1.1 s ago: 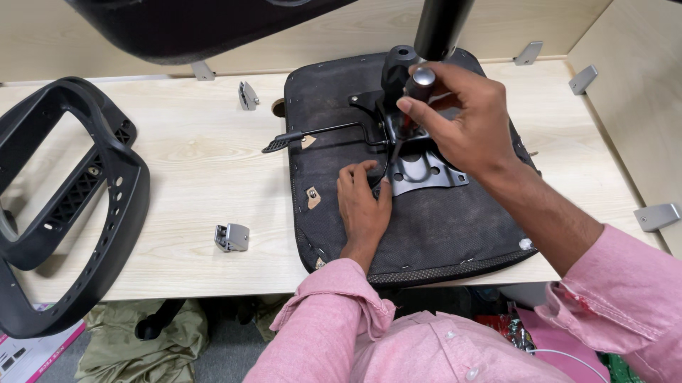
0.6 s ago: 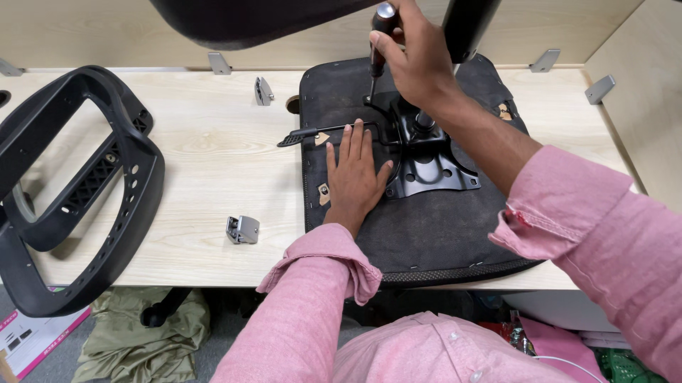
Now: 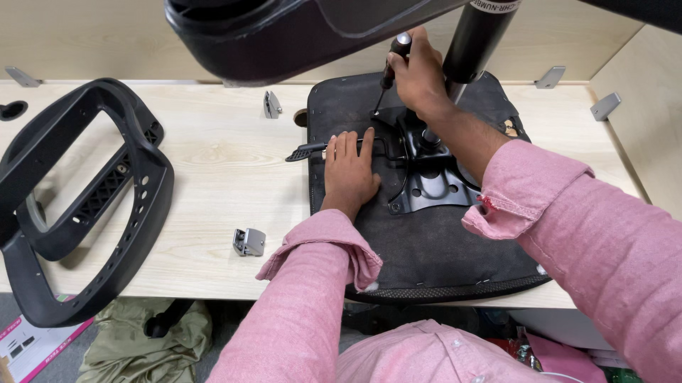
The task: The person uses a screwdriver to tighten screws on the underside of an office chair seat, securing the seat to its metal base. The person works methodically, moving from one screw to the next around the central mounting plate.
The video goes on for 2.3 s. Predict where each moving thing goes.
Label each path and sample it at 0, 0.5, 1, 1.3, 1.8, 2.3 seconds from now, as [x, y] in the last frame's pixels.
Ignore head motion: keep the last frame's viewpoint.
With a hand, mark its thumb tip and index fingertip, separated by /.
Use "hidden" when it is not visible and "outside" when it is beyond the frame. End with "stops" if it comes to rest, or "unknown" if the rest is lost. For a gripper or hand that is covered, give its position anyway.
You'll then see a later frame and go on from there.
left hand: [375, 176]/[369, 127] [376, 177]/[369, 127] [375, 171]/[367, 133] [401, 164]/[381, 122] [407, 119]/[396, 123] [407, 122]/[391, 105]
right hand: [392, 54]/[401, 47] [397, 54]/[407, 46] [395, 56]/[405, 56] [394, 54]/[397, 55] [399, 58]/[406, 60] [395, 60]/[404, 64]

